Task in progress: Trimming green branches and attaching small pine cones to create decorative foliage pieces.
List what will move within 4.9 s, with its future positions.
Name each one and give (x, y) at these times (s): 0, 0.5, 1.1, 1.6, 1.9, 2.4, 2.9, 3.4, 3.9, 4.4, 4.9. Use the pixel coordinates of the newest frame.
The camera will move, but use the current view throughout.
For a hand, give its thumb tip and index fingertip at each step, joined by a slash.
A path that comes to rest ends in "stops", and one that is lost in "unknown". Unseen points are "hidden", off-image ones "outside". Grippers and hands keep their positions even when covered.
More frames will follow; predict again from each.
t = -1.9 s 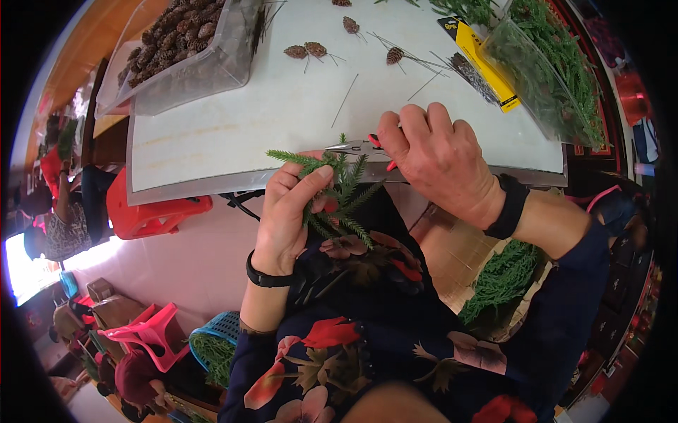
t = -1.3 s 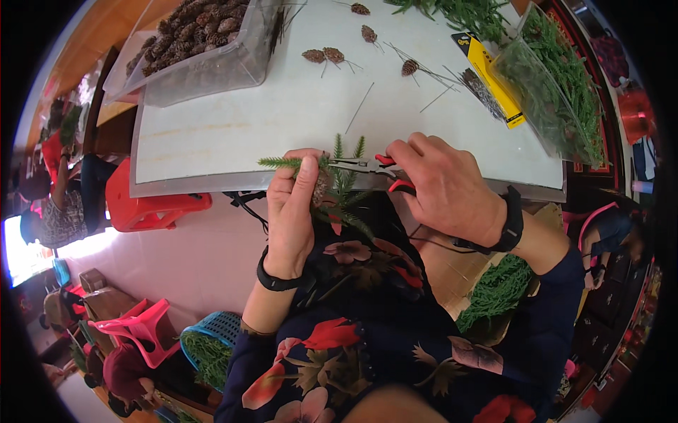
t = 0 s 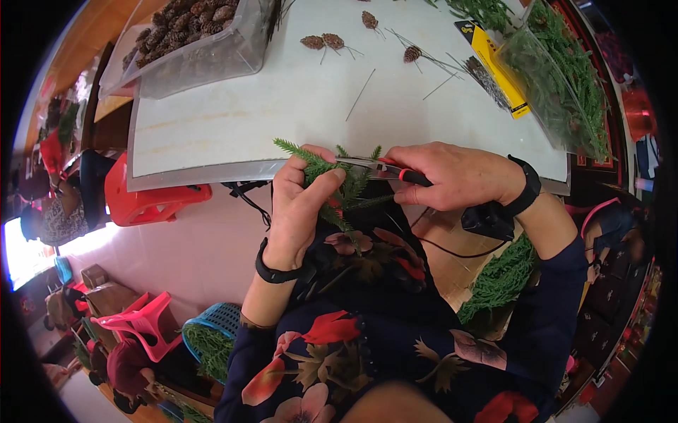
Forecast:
red-handled pliers: (387, 169) (386, 173) (383, 170) (381, 173) (384, 167) (377, 167) (370, 171) (356, 182) (323, 175) (306, 162) (327, 161)
green sprig with pine cone: (339, 182) (340, 185) (340, 187) (339, 222) (339, 202) (319, 171) (319, 177) (300, 182) (273, 178) (263, 173) (277, 168)
left hand: (337, 173)/(332, 159) (339, 176)/(334, 163) (336, 176)/(331, 163) (339, 196)/(347, 177) (336, 183)/(337, 166) (330, 164)/(320, 155) (330, 170)/(322, 164) (313, 177)/(281, 158) (280, 173)/(242, 150) (270, 169)/(239, 140) (288, 165)/(254, 133)
right hand: (402, 197)/(390, 174) (405, 198)/(403, 179) (406, 193)/(405, 170) (402, 184)/(386, 163) (402, 182)/(389, 161) (385, 185)/(383, 158) (378, 191)/(379, 169) (358, 211)/(362, 184) (327, 200)/(338, 173) (312, 187)/(322, 161) (330, 187)/(342, 163)

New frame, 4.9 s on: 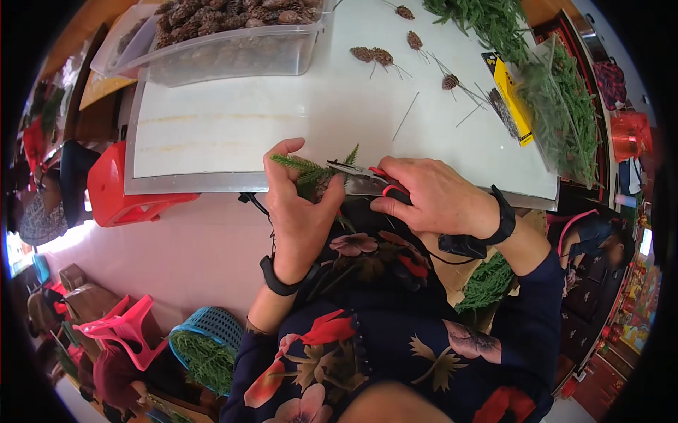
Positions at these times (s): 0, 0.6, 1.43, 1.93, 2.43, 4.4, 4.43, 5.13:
red-handled pliers: (375, 178) (392, 173) (585, 132) (593, 128) (483, 136) stops
green sprig with pine cone: (321, 180) (336, 169) (558, 84) (565, 89) stops
left hand: (336, 179)/(303, 141) (351, 177)/(329, 144) (354, 155)/(340, 130) (349, 152)/(342, 140) (353, 151)/(346, 143) outside outside (406, 32)/(408, 28)
right hand: (379, 204)/(389, 181) (404, 195)/(402, 175) (571, 138)/(571, 139) (582, 118)/(583, 128) (472, 152)/(488, 135) unknown

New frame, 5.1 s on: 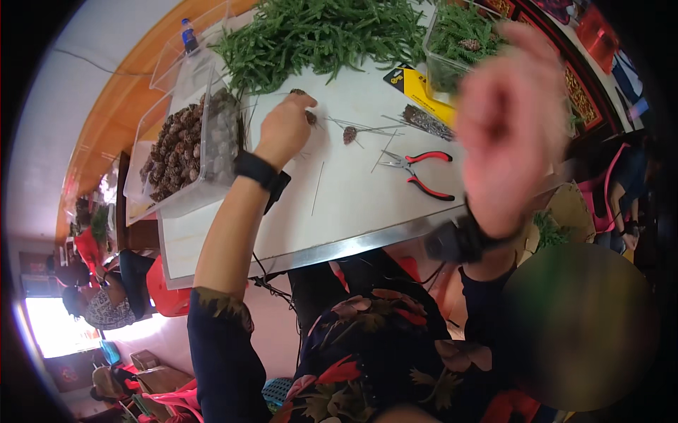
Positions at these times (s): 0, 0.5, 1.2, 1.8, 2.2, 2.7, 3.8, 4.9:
small wired pine cone: (309, 117) (324, 115) (338, 136) (364, 104) (364, 109) (367, 107) (395, 102) (407, 93)
bunch of green branches: hidden hidden hidden (301, 31) (307, 19) outside (339, 97) (339, 97)
left hand: (303, 112)/(307, 106) (326, 127)/(315, 121) (347, 143)/(329, 145) (329, 55)/(297, 29) (319, 31)/outside outside (335, 148)/(333, 137) (365, 83)/(352, 66)
right hand: (531, 75)/(498, 54) (352, 116)/(345, 114) (342, 124)/(338, 127) (374, 88)/(367, 93) (374, 93)/(367, 99) (377, 92)/(369, 96) (403, 83)/(392, 88) (418, 72)/(411, 79)

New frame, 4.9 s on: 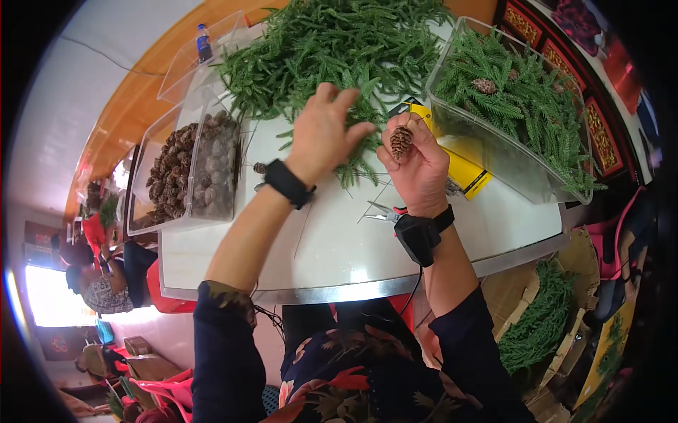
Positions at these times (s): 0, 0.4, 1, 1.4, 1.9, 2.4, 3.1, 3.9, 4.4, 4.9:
small wired pine cone: (400, 143) (403, 149) (320, 163) (302, 181) (308, 171) (345, 148) (328, 166) (309, 182) (314, 178) (316, 178)
green sprig: hidden (325, 113) (289, 141) (287, 149) (288, 148) (293, 150) stops
left hand: (362, 121)/(349, 101) (325, 125)/(315, 125) (268, 149)/(262, 151) (274, 155)/(270, 148) (274, 153)/(273, 145) (267, 154)/(266, 144) (266, 154)/(264, 145) (269, 154)/(274, 144) (253, 150)/(271, 144) (273, 154)/(279, 152)
right hand: (415, 119)/(406, 126) (412, 128)/(406, 138) (331, 138)/(326, 143) (314, 160)/(310, 161) (318, 153)/(314, 152) (359, 128)/(350, 130) (341, 141)/(335, 144) (314, 165)/(312, 169) (320, 160)/(318, 161) (321, 164)/(320, 163)

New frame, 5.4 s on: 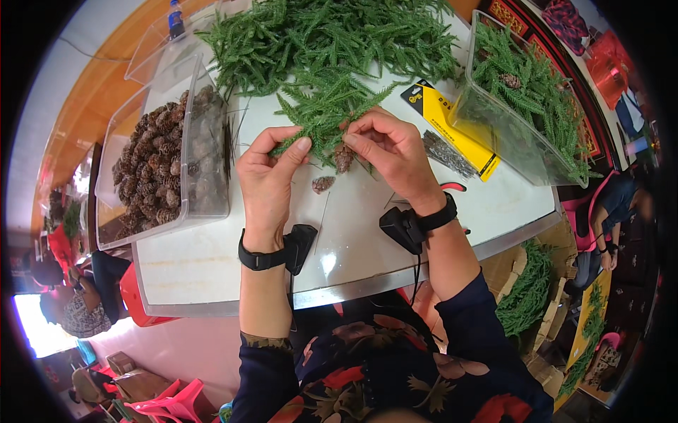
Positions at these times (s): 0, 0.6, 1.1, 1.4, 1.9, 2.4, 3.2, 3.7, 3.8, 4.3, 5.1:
small wired pine cone: (343, 158) (344, 154) (346, 153) (342, 152) (331, 172) (339, 174) (342, 183) (344, 182) (345, 184) (344, 181) (330, 152)
green sprig: (316, 135) (319, 133) (321, 134) (314, 142) (315, 159) (326, 154) (325, 149) (328, 148) (328, 148) (329, 148) (316, 139)
left hand: (307, 141)/(301, 129) (297, 133)/(297, 116) (315, 138)/(312, 118) (303, 138)/(303, 128) (309, 142)/(309, 135) (318, 147)/(313, 133) (322, 155)/(315, 138) (324, 154)/(319, 139) (325, 154)/(318, 138) (326, 156)/(319, 138) (304, 139)/(309, 129)
right hand: (351, 141)/(349, 140) (350, 139)/(347, 138) (351, 135)/(349, 132) (357, 135)/(354, 132) (336, 156)/(335, 153) (340, 155)/(341, 156) (338, 161)/(338, 163) (340, 162)/(340, 162) (341, 162)/(341, 163) (341, 160)/(341, 159) (326, 163)/(339, 139)

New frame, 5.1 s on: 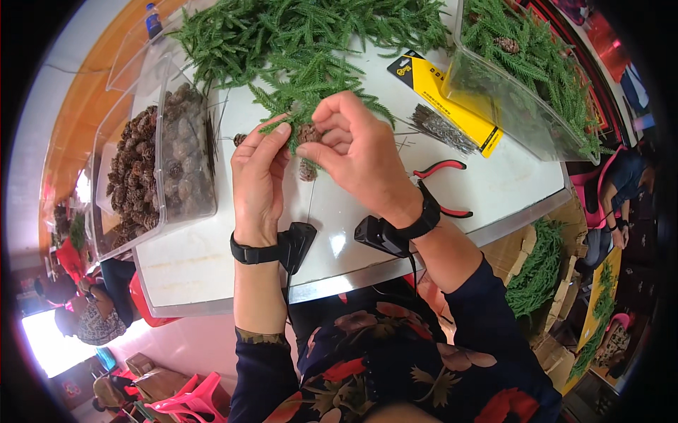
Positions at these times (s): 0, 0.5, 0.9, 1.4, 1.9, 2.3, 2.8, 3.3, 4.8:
red-handled pliers: (426, 185) (426, 185) (426, 185) (426, 185) (426, 185) (426, 185) (422, 183) (424, 160) (364, 277)
small wired pine cone: (309, 137) (305, 148) (298, 149) (301, 206) (308, 277) hidden hidden hidden (320, 321)
green sprig: (293, 125) (293, 135) (284, 134) (316, 164) (342, 284) (334, 285) (338, 272) (338, 278) (348, 335)
left hand: (280, 126)/(286, 115) (296, 135)/(292, 123) (292, 129)/(294, 121) (305, 153)/(307, 144) (315, 243)/(325, 236) (325, 267)/(328, 262) (320, 265)/(323, 255) (318, 260)/(322, 256) (331, 303)/(342, 298)
right hand: (304, 150)/(316, 123) (303, 158)/(321, 145) (299, 155)/(310, 140) (326, 135)/(320, 130) (339, 237)/(317, 242) (337, 257)/(323, 247) (443, 207)/(439, 170) (441, 177)/(440, 153) (384, 253)/(357, 249)

